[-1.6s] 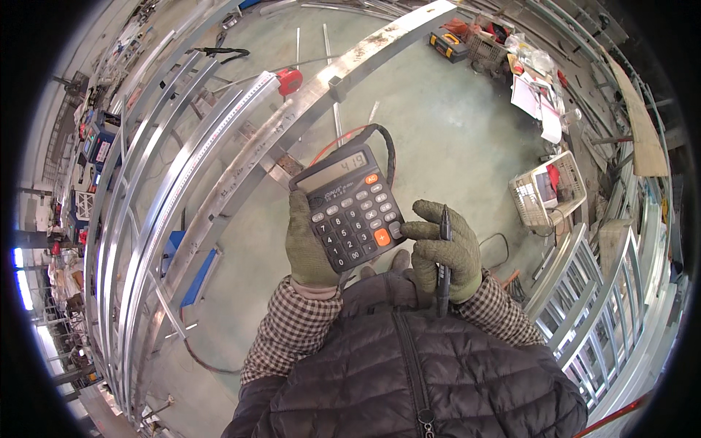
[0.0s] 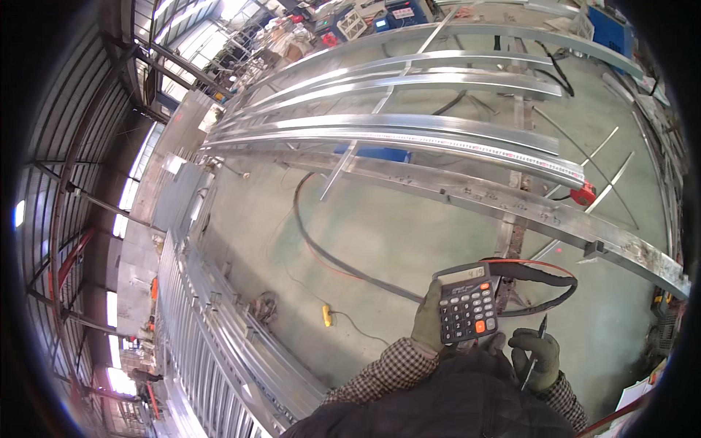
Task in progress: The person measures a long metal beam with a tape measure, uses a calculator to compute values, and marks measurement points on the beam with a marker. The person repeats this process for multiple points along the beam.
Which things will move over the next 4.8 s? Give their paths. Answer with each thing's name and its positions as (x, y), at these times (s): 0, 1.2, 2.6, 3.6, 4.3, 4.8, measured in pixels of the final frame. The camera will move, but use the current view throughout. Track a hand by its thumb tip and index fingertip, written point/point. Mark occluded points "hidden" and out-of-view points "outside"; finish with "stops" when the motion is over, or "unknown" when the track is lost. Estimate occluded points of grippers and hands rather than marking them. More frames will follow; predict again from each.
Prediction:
black calculator: (466, 304) (341, 240) (297, 164) (331, 165) (353, 167) (391, 174)
black marker pen: (535, 354) (383, 252) (346, 175) (364, 182) (394, 187) (396, 198)
left hand: (438, 278)/(469, 276) (323, 223)/(353, 223) (284, 155)/(302, 154) (319, 147)/(339, 149) (342, 146)/(367, 149) (390, 150)/(410, 154)
right hand: (514, 352)/(517, 344) (374, 254)/(370, 242) (345, 179)/(343, 172) (362, 180)/(363, 174) (389, 188)/(389, 176) (394, 195)/(396, 184)

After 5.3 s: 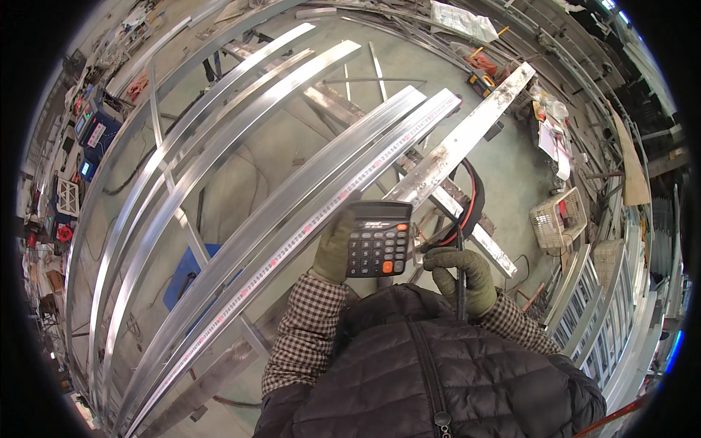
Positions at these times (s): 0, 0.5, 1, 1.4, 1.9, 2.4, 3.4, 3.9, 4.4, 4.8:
black calculator: (378, 240) (417, 207) (447, 169) (448, 170) (456, 164) (448, 181) (410, 154) (404, 162) stops
black marker pen: (461, 275) (497, 249) (507, 244) (511, 237) (520, 215) (517, 205) (508, 194) (502, 190) stops
left hand: (353, 214)/(359, 195) (396, 173)/(403, 166) (435, 140)/(441, 142) (433, 142)/(439, 138) (439, 135)/(440, 134) (427, 153)/(430, 152) (374, 130)/(394, 129) (368, 141)/(385, 140) stops
right hand: (436, 271)/(436, 263) (475, 243)/(480, 234) (488, 236)/(490, 229) (492, 230)/(494, 222) (504, 212)/(505, 203) (501, 203)/(503, 195) (489, 194)/(490, 182) (484, 191)/(483, 181) stops

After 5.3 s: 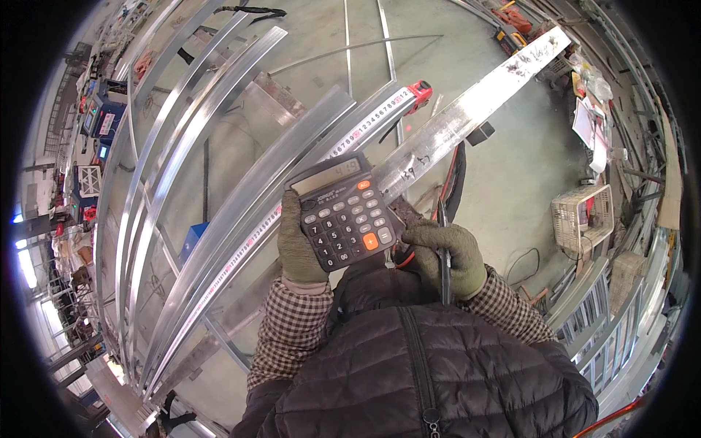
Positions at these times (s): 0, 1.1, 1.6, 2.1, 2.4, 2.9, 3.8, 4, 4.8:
black calculator: (342, 214) (432, 259) (497, 290) (500, 301) (494, 297) (522, 267) (487, 250) (483, 236) (476, 195)
black marker pen: (445, 255) (496, 325) (541, 326) (544, 328) (546, 322) (574, 275) (561, 239) (559, 217) (534, 145)
left hand: (285, 193)/(324, 175) (392, 229)/(431, 225) (475, 275)/(497, 257) (477, 292)/(497, 271) (469, 291)/(487, 269) (498, 267)/(506, 240) (447, 264)/(459, 229) (441, 252)/(452, 216) (442, 213)/(437, 187)
right hand: (415, 252)/(412, 236) (476, 313)/(485, 309) (526, 322)/(532, 314) (533, 325)/(533, 317) (534, 319)/(535, 312) (559, 283)/(565, 275) (546, 255)/(547, 251) (542, 228)/(545, 227) (528, 166)/(519, 153)

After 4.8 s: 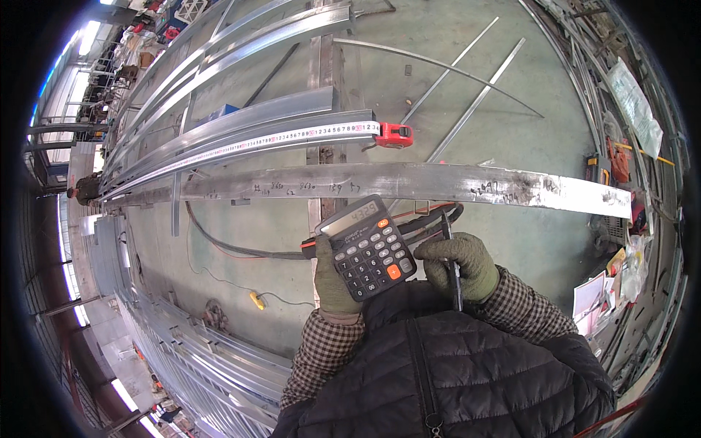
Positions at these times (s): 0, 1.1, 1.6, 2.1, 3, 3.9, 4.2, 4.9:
black calculator: (366, 250) (324, 165) stops
black marker pen: (451, 262) (456, 189) stops
left hand: (317, 236)/(347, 218) (280, 145)/(308, 138) stops
right hand: (430, 271)/(422, 254) (435, 184)/(439, 169) (442, 185)/(443, 173) (436, 183)/(441, 171) stops

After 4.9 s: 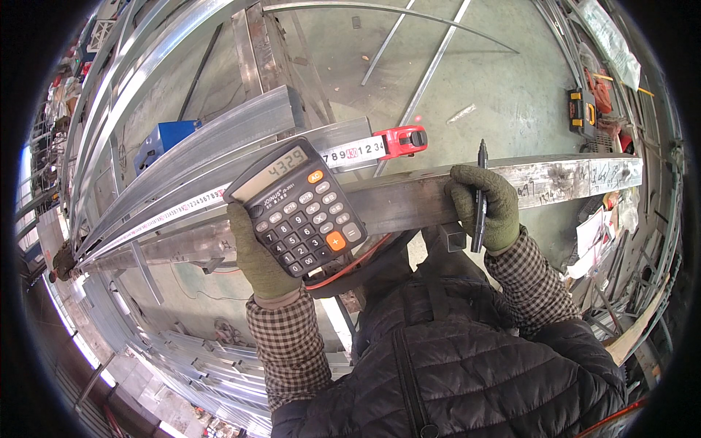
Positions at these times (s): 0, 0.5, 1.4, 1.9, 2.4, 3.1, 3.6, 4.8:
black calculator: (299, 209) (299, 208) (284, 246) (294, 243) (294, 238) (292, 236) (288, 234) (283, 239)
left hand: (225, 208)/(262, 173) (227, 206)/(262, 172) (235, 228)/(261, 211) (247, 220)/(270, 211) (247, 214)/(271, 208) (247, 212)/(269, 204) (244, 211)/(268, 205) (241, 215)/(263, 205)

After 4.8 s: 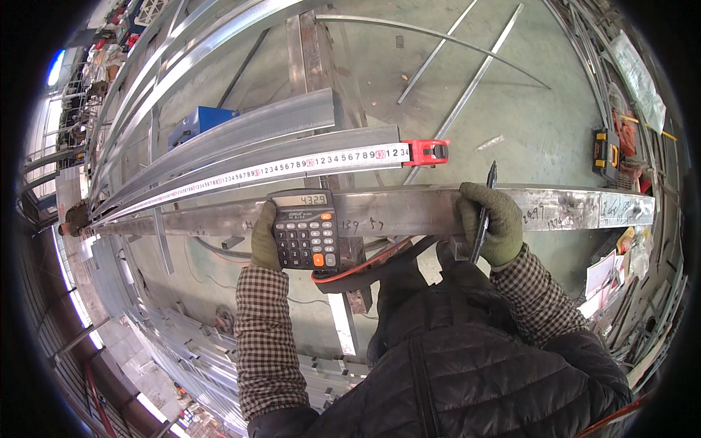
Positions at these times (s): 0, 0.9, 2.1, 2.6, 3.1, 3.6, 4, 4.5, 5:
left hand: (268, 200)/(291, 196) (268, 201)/(289, 195) (269, 201)/(289, 195) (267, 201)/(288, 195) (266, 202)/(285, 197) (259, 206)/(285, 198) stops
right hand: (462, 208)/(465, 189) (462, 207)/(465, 189) (462, 205)/(467, 188) (461, 206)/(465, 188) (461, 208)/(461, 190) (455, 229)/(461, 193) (458, 219)/(463, 192) stops

